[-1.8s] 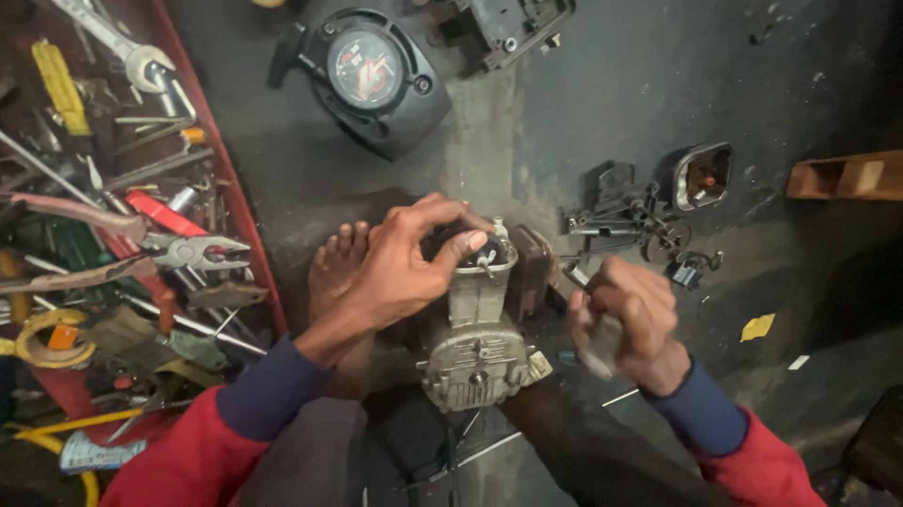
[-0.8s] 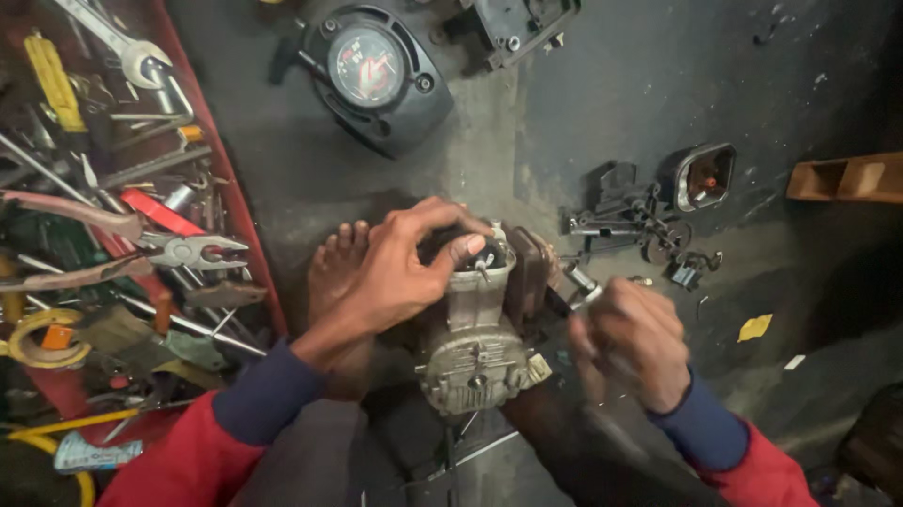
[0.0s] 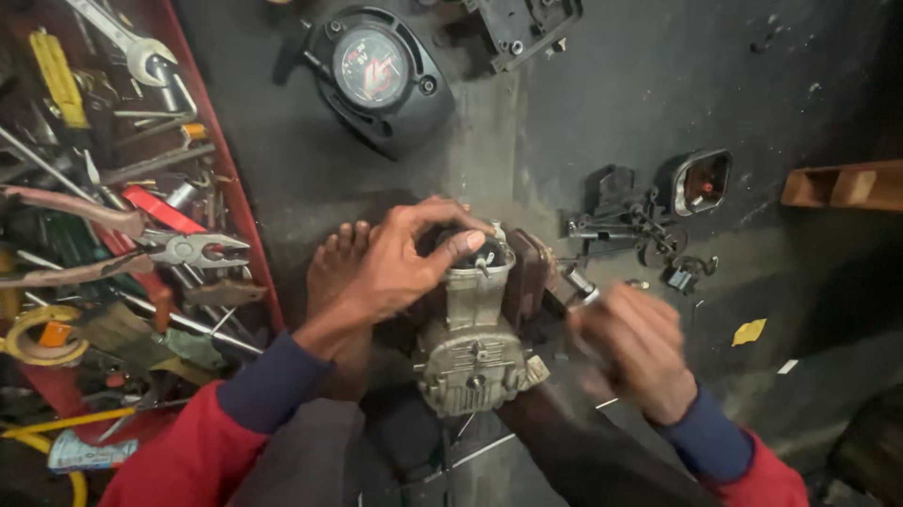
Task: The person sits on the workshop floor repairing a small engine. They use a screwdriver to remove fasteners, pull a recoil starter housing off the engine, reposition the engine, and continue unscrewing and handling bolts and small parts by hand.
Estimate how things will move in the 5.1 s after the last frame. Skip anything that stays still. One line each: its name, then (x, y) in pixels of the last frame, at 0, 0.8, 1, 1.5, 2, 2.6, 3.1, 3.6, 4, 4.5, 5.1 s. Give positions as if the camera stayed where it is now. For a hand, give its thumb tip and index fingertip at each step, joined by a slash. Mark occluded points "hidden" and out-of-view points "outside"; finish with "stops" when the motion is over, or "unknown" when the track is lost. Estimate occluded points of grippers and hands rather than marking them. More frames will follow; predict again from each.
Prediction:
bare grey steel pliers: (593, 366) (650, 445) (536, 301) (558, 306) (565, 286) (545, 239) (546, 248) (554, 241) (561, 237) (567, 240) (577, 415)
left hand: (481, 240)/(486, 232) (489, 235)/(494, 228) (484, 229)/(491, 223) (490, 253)/(501, 242) (490, 258)/(497, 247) (486, 252)/(481, 239) (480, 259)/(496, 252) (499, 244)/(500, 254) (495, 249)/(500, 241) (520, 251)/(484, 239) (518, 245)/(464, 230)
right hand: (570, 323)/(587, 320) (569, 310)/(599, 315) (564, 323)/(575, 293) (570, 333)/(582, 296) (568, 303)/(592, 291) (521, 274)/(535, 260) (527, 277)/(540, 263) (528, 270)/(538, 255) (529, 269)/(539, 257) (535, 269)/(545, 254) (544, 327)/(556, 322)

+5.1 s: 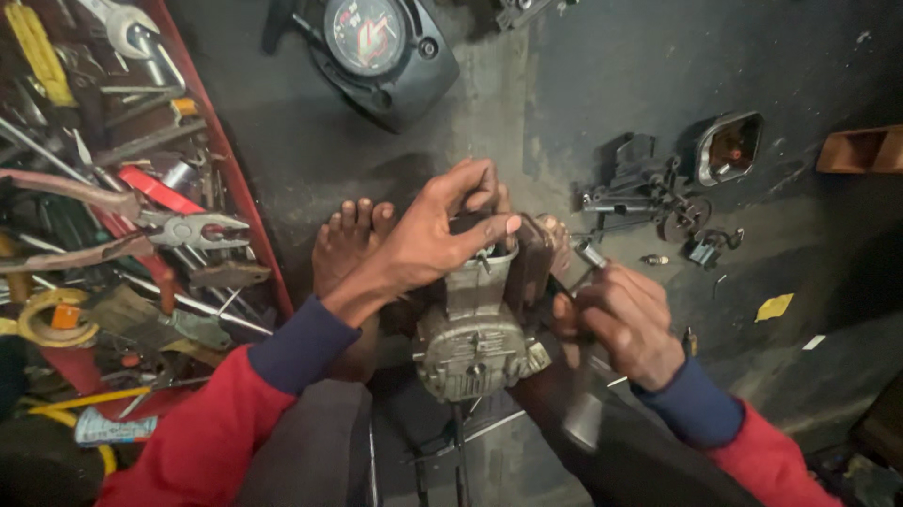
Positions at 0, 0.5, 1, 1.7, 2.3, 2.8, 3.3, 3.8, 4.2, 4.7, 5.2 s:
bare grey steel pliers: (590, 394) (543, 302) (595, 355) (629, 406) (608, 395) (551, 301) (565, 294) (586, 338) (574, 334) (546, 261) (677, 255)
left hand: (528, 220)/(471, 206) (525, 204)/(476, 195) (530, 207)/(483, 193) (535, 213)/(492, 194) (544, 209)/(495, 186) (540, 209)/(496, 187) (542, 210)/(499, 188) (537, 207)/(498, 185) (539, 213)/(497, 183) (535, 217)/(495, 185) (525, 219)/(492, 188)
right hand: (556, 304)/(569, 300) (570, 316)/(566, 274) (565, 294)/(585, 278) (579, 293)/(587, 309) (589, 317)/(593, 293) (583, 339)/(598, 287) (593, 315)/(592, 266) (600, 263)/(611, 270) (569, 258)/(598, 274) (595, 242)/(589, 231) (661, 258)/(678, 242)

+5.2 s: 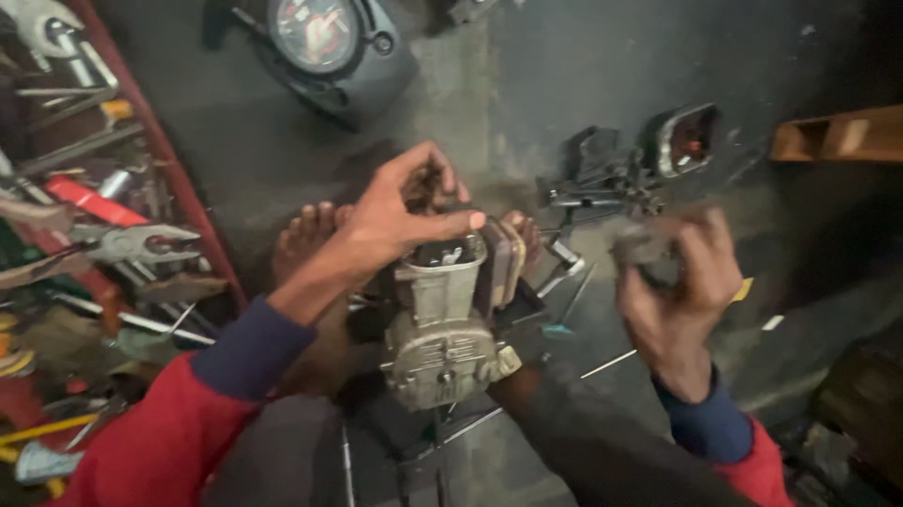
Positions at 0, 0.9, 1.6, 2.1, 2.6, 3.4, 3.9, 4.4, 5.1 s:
bare grey steel pliers: (642, 246) (569, 315) (683, 270) (675, 265) (651, 279) (632, 283) (568, 278) (659, 281) (661, 277)
teal T-handle driver: (559, 328) (540, 333) (620, 309) (608, 321) (586, 347) (571, 368) (494, 376) (427, 228) (449, 248)
left hand: (492, 217)/(457, 187) (333, 218)/(342, 172) (336, 230)/(338, 198) (333, 237)/(338, 200) (328, 226)/(343, 171) (333, 208)/(351, 157) (448, 305)/(473, 260) (407, 281)/(426, 245) (428, 269)/(441, 239)
right hand: (627, 251)/(643, 234) (547, 304)/(562, 301) (629, 285)/(640, 272) (618, 288)/(629, 267) (594, 309)/(604, 282) (576, 324)/(587, 287) (515, 324)/(517, 282) (614, 299)/(625, 272) (610, 309)/(622, 283)

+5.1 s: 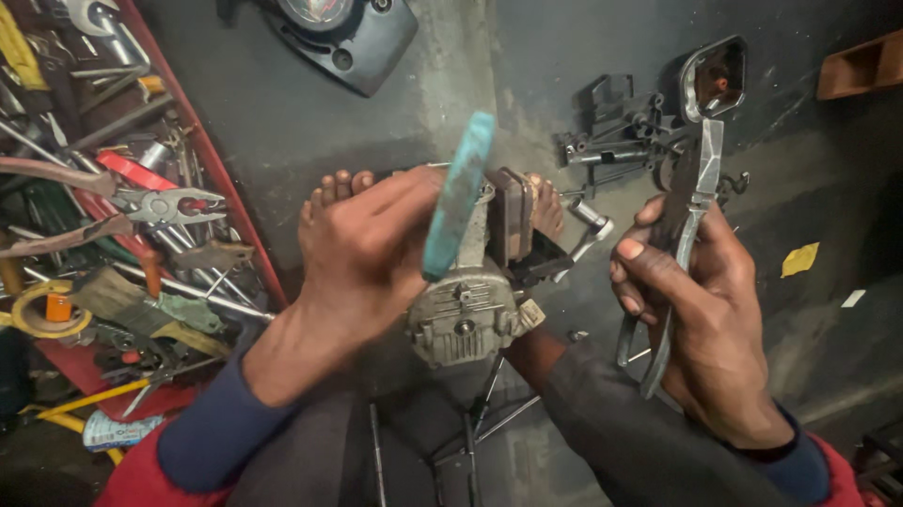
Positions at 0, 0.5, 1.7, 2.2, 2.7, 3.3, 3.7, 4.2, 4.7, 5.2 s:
bare grey steel pliers: (691, 214) (699, 408) hidden (679, 334) (673, 320) (861, 422) (774, 361) (700, 231) (624, 265) (636, 260)
teal T-handle driver: (459, 197) (509, 264) (505, 259) (472, 234) (478, 233) (521, 252) (479, 230) (365, 75) (334, 113) (336, 114)
left hand: (440, 222)/(450, 187) (435, 263)/(481, 218) (433, 255)/(481, 215) (424, 229)/(457, 199) (428, 241)/(464, 204) (452, 256)/(487, 215) (425, 223)/(469, 188) (385, 159)/(394, 124) (320, 182)/(316, 161) (466, 229)/(430, 144)
right hand: (637, 254)/(650, 227) (615, 344)/(634, 245) (672, 352)/(717, 276) (647, 328)/(691, 308) (636, 324)/(676, 294) (646, 357)/(686, 294) (676, 323)/(721, 317) (673, 265)/(708, 258) (603, 274)/(627, 264) (545, 237)/(557, 178)

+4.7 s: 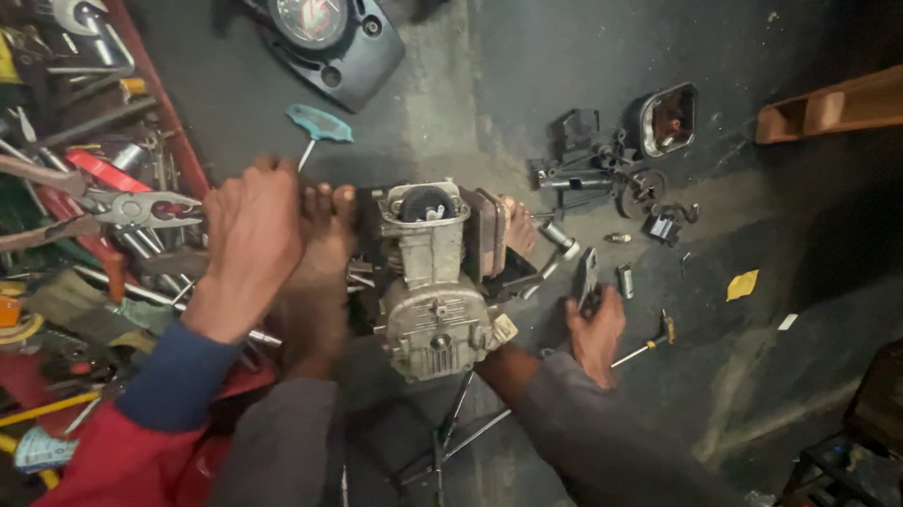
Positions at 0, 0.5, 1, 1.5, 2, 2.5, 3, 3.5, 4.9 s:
small metal engine block: (437, 282) (437, 282) (435, 280) (474, 205) (446, 231) (455, 234) (449, 224) stops
metal valve cover: (666, 120) (666, 120) (666, 120) (666, 120) (666, 120) (666, 120) (679, 110) (590, 225) (404, 339)
left hand: (298, 193)/(296, 173) (444, 245)/(411, 163) (451, 252)/(385, 177) (454, 286)/(461, 186) (400, 302)/(442, 265) (402, 332)/(392, 195) (384, 241)/(382, 176) (533, 316)/(575, 108) (387, 414)/(417, 251)
right hand: (569, 295)/(591, 286) (518, 256)/(530, 201) (476, 260)/(464, 195) (533, 255)/(545, 150) (508, 285)/(522, 230) (579, 238)/(597, 203) (615, 94)/(711, 5) (570, 329)/(666, 119) (567, 220)/(548, 206)

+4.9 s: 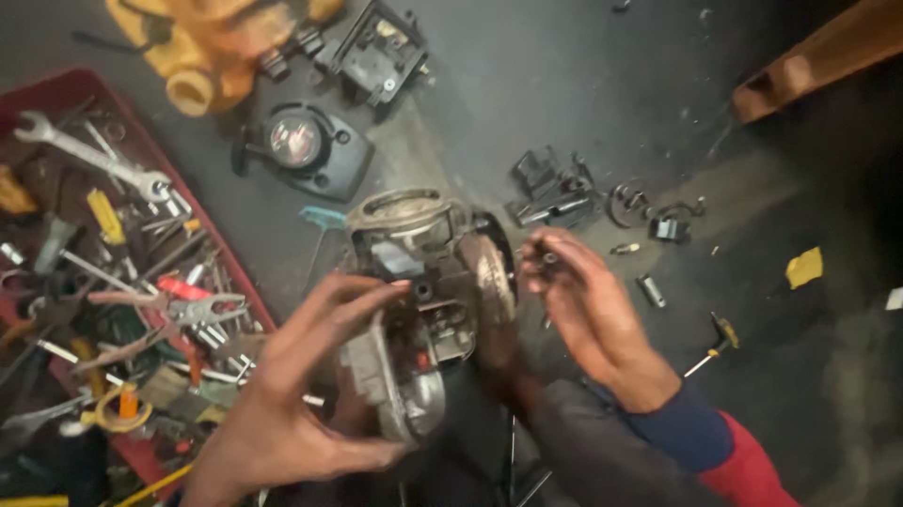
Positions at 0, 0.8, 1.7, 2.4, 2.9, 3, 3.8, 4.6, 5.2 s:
metal valve cover: (395, 375) (335, 402) (340, 385) (338, 389) (340, 391) (343, 390) (345, 392) (335, 381) (469, 381)
small metal valve part: (547, 259) (539, 281) (522, 290) (451, 339) (448, 342) (449, 342) (445, 343) hidden hidden
left hand: (395, 445)/(388, 298) (315, 369)/(356, 342) (345, 345)/(371, 325) (349, 348)/(367, 329) (351, 354)/(370, 337) (357, 355)/(375, 336) (362, 354)/(379, 338) (339, 363)/(355, 315) (446, 423)/(489, 328)
right hand: (553, 243)/(533, 235) (544, 282)/(530, 270) (532, 293)/(515, 279) (500, 376)/(450, 335) (498, 379)/(448, 337) (499, 378)/(447, 336) (489, 374)/(442, 340) (487, 353)/(471, 323) (556, 307)/(552, 281)

